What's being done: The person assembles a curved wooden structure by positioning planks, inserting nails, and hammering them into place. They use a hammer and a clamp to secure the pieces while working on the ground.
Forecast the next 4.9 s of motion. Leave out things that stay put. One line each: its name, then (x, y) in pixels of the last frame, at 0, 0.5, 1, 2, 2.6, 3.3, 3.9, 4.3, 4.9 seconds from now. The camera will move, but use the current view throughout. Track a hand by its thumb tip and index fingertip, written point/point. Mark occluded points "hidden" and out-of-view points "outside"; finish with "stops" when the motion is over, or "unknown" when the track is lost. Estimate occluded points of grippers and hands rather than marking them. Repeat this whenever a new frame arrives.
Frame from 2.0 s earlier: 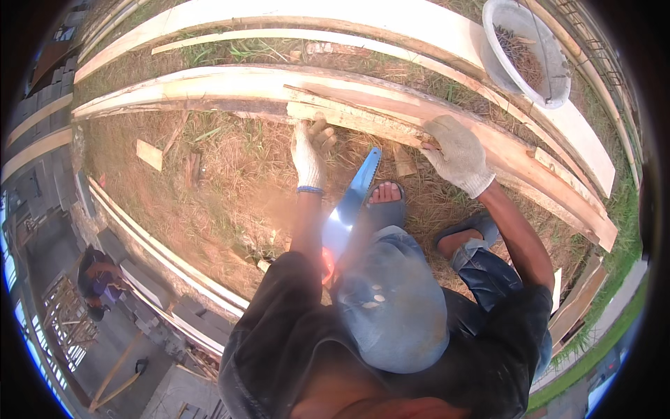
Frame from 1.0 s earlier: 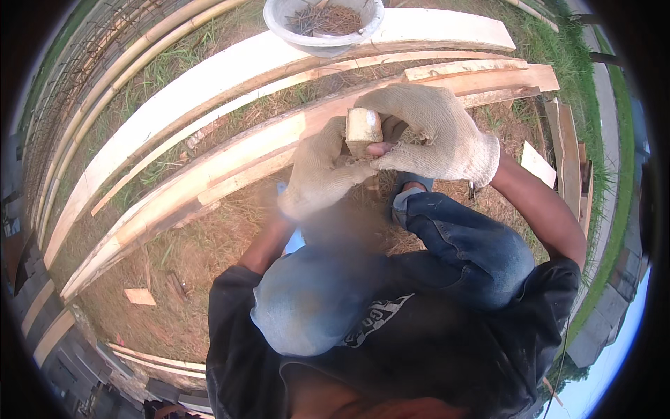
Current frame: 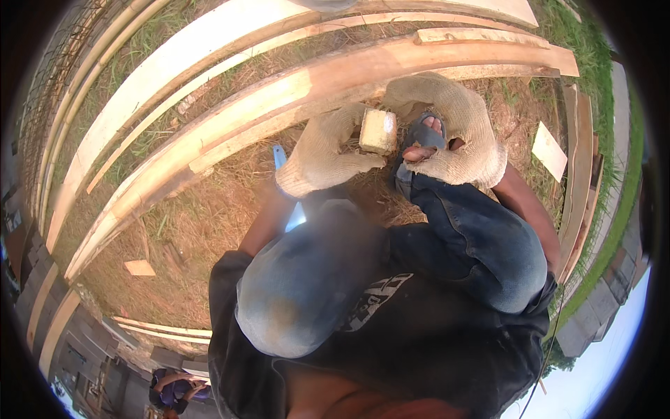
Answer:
short rough wooden batten: (378, 131) (389, 125) (375, 113) (359, 106) (440, 109) (449, 114) (432, 98) (409, 82) (433, 131)
red-handled claw hammer: hidden hidden hidden hidden (433, 259) (484, 201) (477, 186) (468, 171) (486, 169)
left hand: (381, 166)/(376, 121) (395, 160)/(376, 95) (384, 140)/(356, 115) (374, 117)/(363, 75) (469, 89)/(470, 73) (478, 77)/(464, 64) (451, 53)/(443, 43) (424, 87)/(416, 67) (474, 82)/(453, 62)
right hand: (401, 155)/(391, 94) (410, 145)/(390, 98) (388, 128)/(364, 96) (429, 106)/(430, 73) (419, 269)/(416, 273) (468, 200)/(475, 193) (465, 186)/(467, 173) (460, 173)/(467, 164) (464, 152)/(464, 142)

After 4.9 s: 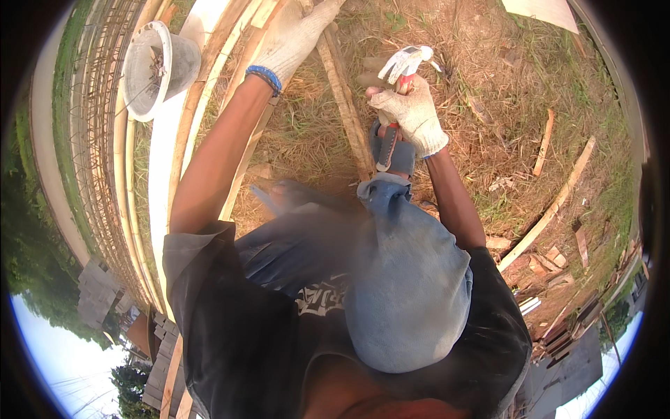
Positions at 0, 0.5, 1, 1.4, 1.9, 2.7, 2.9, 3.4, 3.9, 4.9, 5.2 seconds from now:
short rough wooden batten: (340, 89) (363, 58) (364, 53) (367, 54) (362, 47) (358, 50) (351, 51) (324, 48) (322, 50) (300, 38) (301, 56)
red-handled claw hammer: (400, 94) (383, 84) (417, 95) (428, 61) (401, 66) (394, 50) (390, 44) (397, 60) (364, 75) (339, 45) (316, 51)
left hand: (320, 12)/(305, 9) (343, 78)/(359, 95) (351, 82)/(358, 101) (356, 90)/(358, 116) (347, 79)/(352, 106) (345, 85)/(349, 112) (334, 79)/(339, 106) (302, 80)/(302, 108) (301, 79)/(302, 110) (423, 90)/(400, 74) (414, 79)/(399, 63)
right hand: (366, 93)/(369, 78) (360, 64)/(364, 67) (417, 70)/(415, 62) (419, 50)/(420, 53) (397, 74)/(406, 72) (389, 61)/(398, 54) (388, 57)/(396, 50) (391, 71)/(398, 66) (368, 89)/(377, 82) (347, 93)/(348, 50) (337, 51)/(318, 34)

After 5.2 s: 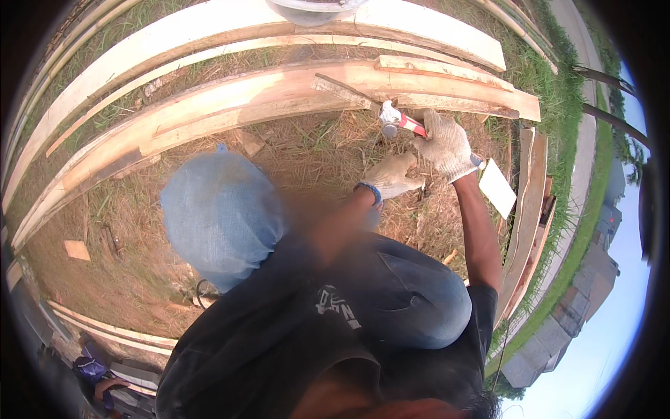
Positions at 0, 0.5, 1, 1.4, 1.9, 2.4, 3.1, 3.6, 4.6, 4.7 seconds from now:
short rough wooden batten: (366, 103) (384, 89) (360, 72) (371, 78) (375, 80) (370, 80) (369, 78) (373, 77) (383, 75) (383, 75)
red-handled claw hammer: (416, 128) (416, 84) (406, 91) (446, 93) (439, 121) (431, 119) (421, 117) stops
left hand: (420, 184)/(413, 166) (383, 129)/(376, 117) (333, 83)/(337, 64) (337, 82)/(335, 69) (335, 82)/(330, 70) (335, 80)/(328, 57) (336, 84)/(330, 62) (338, 85)/(333, 61) (376, 82)/(378, 64) (376, 82)/(379, 62)
right hand: (416, 137)/(417, 117) (418, 90)/(417, 81) (402, 89)/(405, 86) (435, 94)/(440, 96) (439, 104)/(436, 106) (431, 102)/(427, 102) (420, 102)/(417, 103) (418, 102)/(416, 102) (417, 110)/(414, 106) (416, 111)/(413, 105)

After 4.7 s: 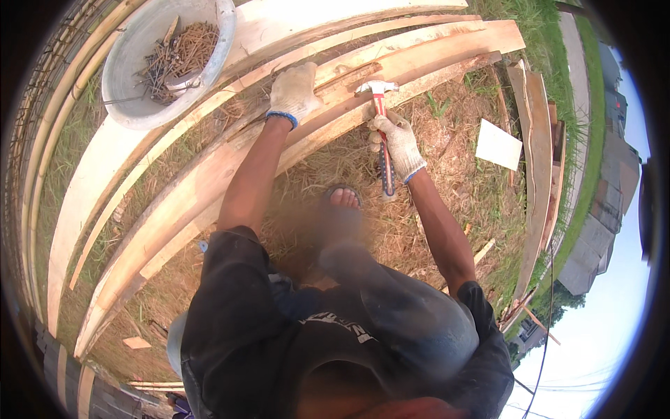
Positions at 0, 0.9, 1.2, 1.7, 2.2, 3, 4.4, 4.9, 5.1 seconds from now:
short rough wooden batten: (321, 86) (305, 98) (296, 105) (281, 123) stops
red-handled claw hammer: (382, 128) (364, 179) (379, 211) (384, 198) (386, 197) hidden (387, 201) (355, 242) (361, 279)
hand saw with orange handle: (202, 247) (202, 247) (202, 247) (202, 247) (202, 247) (232, 310) (82, 236) (103, 225) (103, 225)
left hand: (316, 100)/(310, 73) (324, 93)/(315, 58) (303, 92)/(282, 70) (194, 182)/(183, 169) (163, 345)/(157, 340) (255, 295)/(248, 291) (66, 258)/(69, 252) (140, 247)/(122, 232) (141, 234)/(135, 218)
right hand: (373, 119)/(368, 111) (398, 126)/(398, 124) (399, 156)/(398, 162) (398, 150)/(396, 161) (394, 151)/(393, 160) (401, 146)/(402, 155) (374, 166)/(373, 172) (387, 213)/(398, 213) (385, 232)/(398, 232)

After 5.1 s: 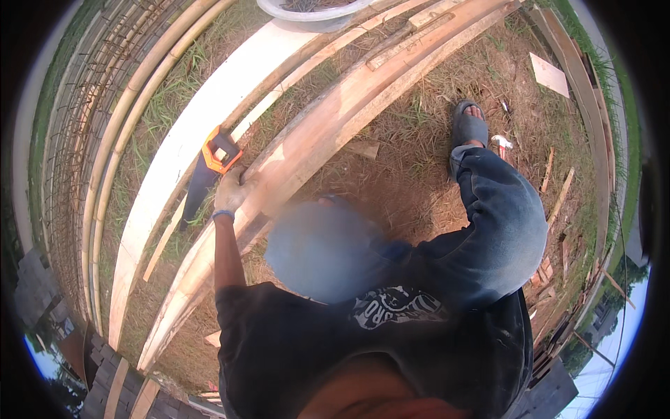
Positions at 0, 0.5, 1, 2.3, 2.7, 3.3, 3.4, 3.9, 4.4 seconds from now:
short rough wooden batten: (410, 41) (410, 41) (413, 36) (445, 27) (477, 32) (486, 86) stops
long wooden plank with edge battens: (288, 157) (288, 157) (288, 157) (288, 157) (288, 157) (288, 157) (288, 157) (312, 143) (330, 133)
left hand: (257, 181)/(246, 171) (256, 177)/(245, 174) (258, 178)/(241, 177) (265, 170)/(250, 169) (258, 176)/(245, 173) (249, 176)/(237, 163) (253, 175)/(239, 162) (257, 181)/(241, 178) (265, 206)/(240, 198)
right hand: (493, 154)/(502, 156) (401, 69)/(399, 52) (385, 59)/(380, 51) (439, 39)/(436, 34) (464, 55)/(466, 48) (436, 90)/(461, 75) (412, 89)/(426, 77) (404, 87)/(407, 90) (406, 95)/(404, 89)

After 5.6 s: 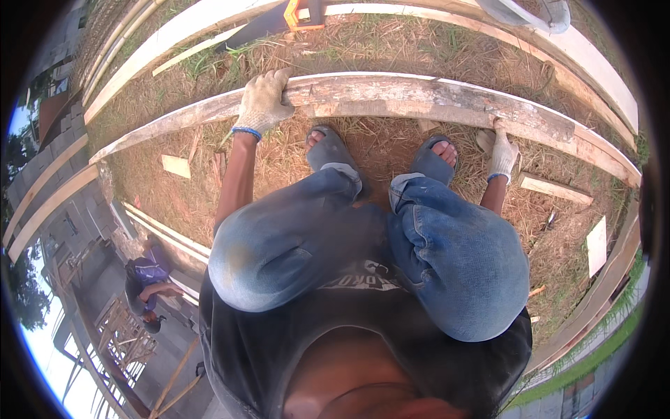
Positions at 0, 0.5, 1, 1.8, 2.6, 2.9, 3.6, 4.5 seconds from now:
long wooden plank with edge battens: (351, 94) (344, 91) (338, 91) (331, 102) (332, 96) (352, 104) (383, 104) (382, 93)
left hand: (286, 100)/(289, 74) (291, 88)/(281, 71) (301, 99)/(283, 71) (298, 126)/(288, 91) (323, 87)/(311, 93) (337, 85)/(337, 101) (327, 77)/(318, 87) (322, 62)/(328, 55)
right hand: (497, 126)/(493, 131) (500, 126)/(496, 128) (503, 126)/(497, 129) (496, 129)/(493, 129) (424, 116)/(420, 110) (431, 110)/(428, 112) (410, 93)/(429, 110) (411, 101)/(419, 99)

